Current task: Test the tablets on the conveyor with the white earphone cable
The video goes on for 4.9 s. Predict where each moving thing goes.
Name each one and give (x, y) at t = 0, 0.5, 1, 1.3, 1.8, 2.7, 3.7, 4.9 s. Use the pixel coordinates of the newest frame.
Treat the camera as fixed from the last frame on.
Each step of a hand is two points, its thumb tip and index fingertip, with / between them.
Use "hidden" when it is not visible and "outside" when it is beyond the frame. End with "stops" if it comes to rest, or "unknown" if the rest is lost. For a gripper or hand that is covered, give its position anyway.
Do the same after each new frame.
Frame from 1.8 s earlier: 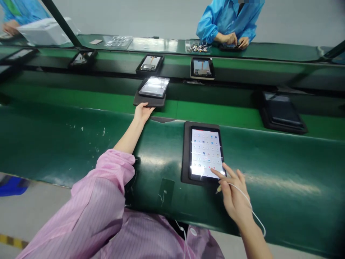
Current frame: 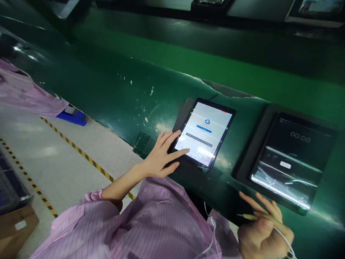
black tablet on foam pad: (290, 160) (290, 160) (290, 160) (290, 160) (290, 160) (290, 160) (290, 160) (319, 248)
white earphone cable: (281, 235) (278, 229) (278, 229) (277, 229) (264, 187) (244, 125) outside outside
left hand: (179, 164)/(190, 153) (178, 165)/(190, 158) (181, 148)/(193, 140) (178, 164)/(191, 156) (176, 156)/(188, 143) (176, 174)/(171, 128) (280, 204)/(255, 149) (276, 204)/(249, 201)

